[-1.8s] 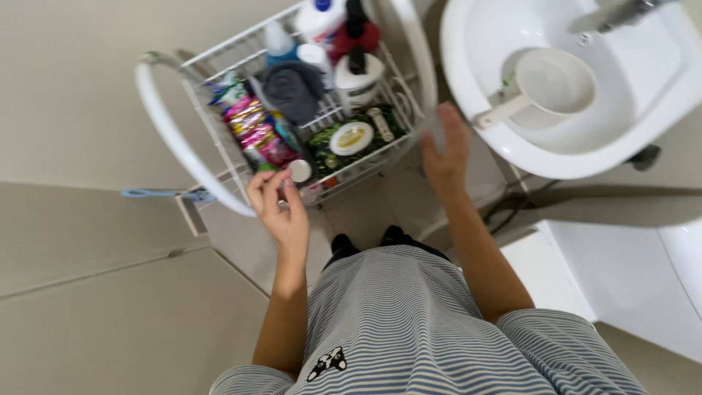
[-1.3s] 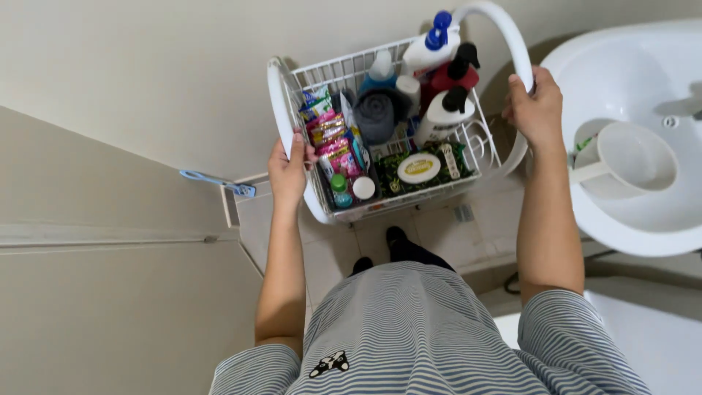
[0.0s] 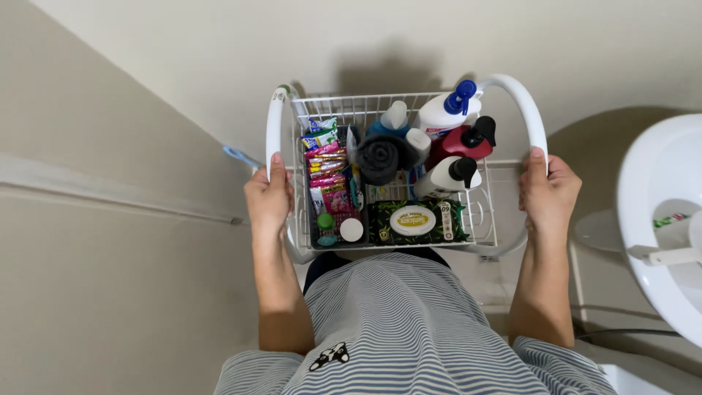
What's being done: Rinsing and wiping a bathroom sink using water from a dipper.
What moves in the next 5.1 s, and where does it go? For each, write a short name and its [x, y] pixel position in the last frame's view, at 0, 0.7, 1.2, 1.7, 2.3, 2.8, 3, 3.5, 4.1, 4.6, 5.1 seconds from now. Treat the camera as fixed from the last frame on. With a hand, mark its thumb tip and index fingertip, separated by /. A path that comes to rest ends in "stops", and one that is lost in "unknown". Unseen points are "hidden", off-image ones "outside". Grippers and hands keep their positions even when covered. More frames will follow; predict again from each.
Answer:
beige door with metal knob: [115, 294] [115, 294] [115, 294] [115, 294] [115, 294] [115, 294] outside outside [386, 334] [413, 316] outside
left hand: [276, 156]/[288, 178] [274, 150]/[286, 175] [275, 151]/[288, 168] [286, 211]/[280, 202] [386, 373]/[356, 372] outside outside outside [478, 368]/[441, 350] [475, 335]/[444, 316] [555, 282]/[541, 254]
right hand: [538, 149]/[527, 167] [537, 150]/[525, 166] [536, 148]/[525, 160] [517, 185]/[518, 170] [429, 336]/[421, 319] outside outside outside [442, 344]/[438, 306] [463, 318]/[457, 285] [561, 275]/[555, 252]

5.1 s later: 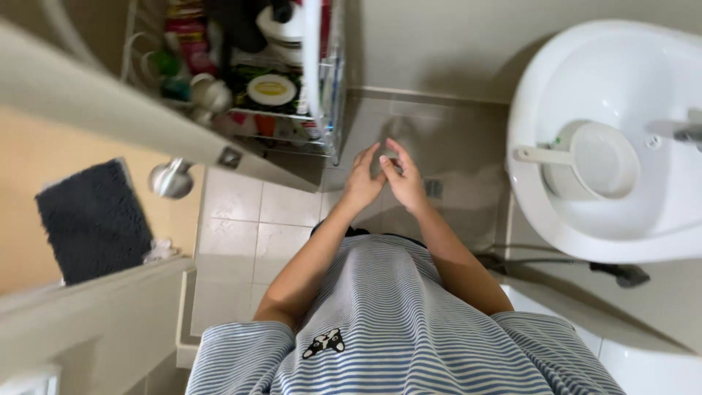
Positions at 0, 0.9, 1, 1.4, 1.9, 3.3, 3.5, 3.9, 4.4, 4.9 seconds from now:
left hand: [384, 173]/[376, 143] [565, 117]/[574, 112] [571, 119]/[581, 115] [579, 140]/[582, 142] [578, 160]/[586, 168] outside outside outside outside outside
right hand: [382, 161]/[388, 142] [548, 175]/[555, 168] [548, 180]/[555, 175] [571, 175]/[579, 170] [611, 134]/[621, 142] [634, 120]/[636, 127] [635, 120]/[637, 128] [630, 123]/[631, 131] [626, 122]/[627, 130] [682, 118]/outside

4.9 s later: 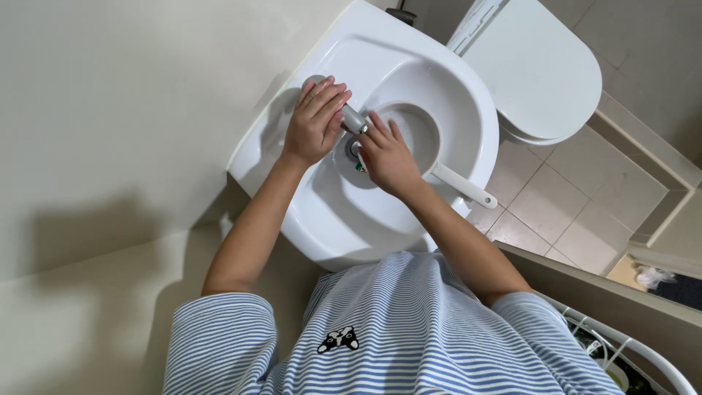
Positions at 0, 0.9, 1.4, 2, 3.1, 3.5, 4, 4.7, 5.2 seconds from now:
left hand: [341, 113]/[349, 94] [347, 122]/[352, 101] [352, 127]/[360, 109] [307, 109]/[298, 83] [322, 124]/[295, 82] [325, 129]/[303, 94] [361, 165]/[366, 140] [358, 221]/[367, 204] [380, 208]/[385, 195]
right hand: [361, 151]/[352, 125] [367, 147]/[357, 137] [395, 148]/[394, 142] [325, 122]/[317, 115] [386, 154]/[386, 147] [397, 232]/[396, 231] [425, 217]/[431, 211] [448, 228]/[445, 204] [437, 229]/[439, 222]

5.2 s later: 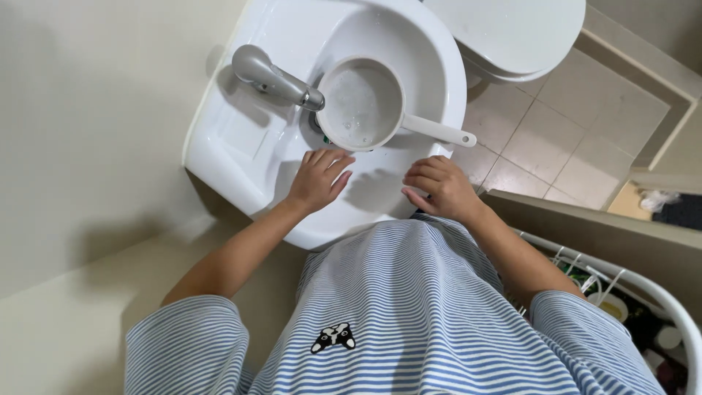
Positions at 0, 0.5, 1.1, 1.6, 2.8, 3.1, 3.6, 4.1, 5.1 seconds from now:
left hand: [348, 177]/[352, 162] [394, 127]/[387, 110] [315, 233]/[300, 230] [371, 221]/[350, 237] [577, 187]/[568, 219] [532, 177]/[536, 207] [461, 134]/[466, 163] [465, 120]/[472, 147] [325, 72]/[301, 89]
right hand: [407, 189]/[409, 181] [460, 106]/[458, 98] [531, 38]/[526, 40] [489, 6]/outside [582, 114]/[558, 131] [490, 109]/[480, 124] [348, 112]/[347, 128] [362, 123]/[364, 128] [287, 55]/[288, 80]

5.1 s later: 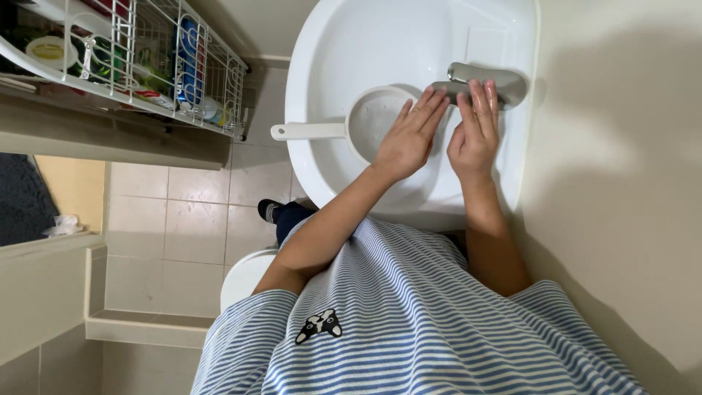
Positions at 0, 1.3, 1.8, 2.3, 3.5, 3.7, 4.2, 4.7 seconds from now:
left hand: [428, 133]/[445, 99] [290, 141]/[274, 120] [290, 159]/[273, 138] [294, 173]/[294, 164] [264, 185]/[268, 177] [283, 177]/[283, 166] [335, 197]/[335, 173] [348, 189]/[343, 190]
right hand: [469, 121]/[461, 94] [448, 180]/[441, 164] [448, 201]/[446, 197] [384, 142]/[379, 137] [296, 172]/[285, 151] [326, 197]/[309, 184] [388, 221]/[382, 203] [453, 183]/[452, 168]

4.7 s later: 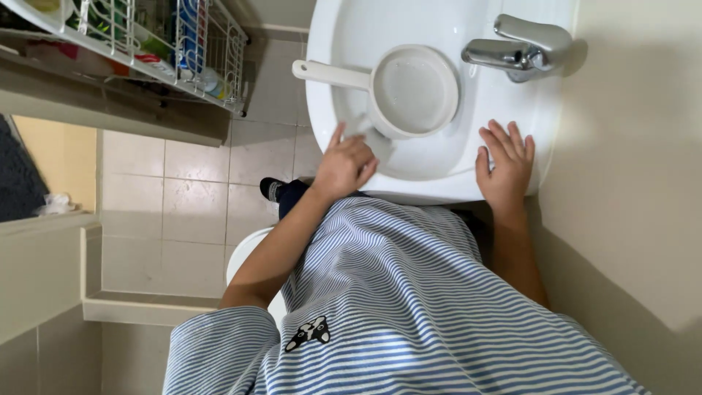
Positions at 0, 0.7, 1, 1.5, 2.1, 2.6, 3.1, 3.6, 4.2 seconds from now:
left hand: [369, 157]/[363, 158] [359, 153]/[358, 152] [354, 143]/[352, 144] [352, 140]/[352, 144] [342, 137]/[345, 121] stops
right hand: [479, 149]/[479, 135] [464, 175]/[461, 159] [478, 112]/[504, 85] [467, 104]/[475, 75] [511, 74]/[559, 32] [541, 59]/[568, 13] [501, 22]/[501, 28] [431, 95]/[432, 87] [408, 69]/[415, 83]

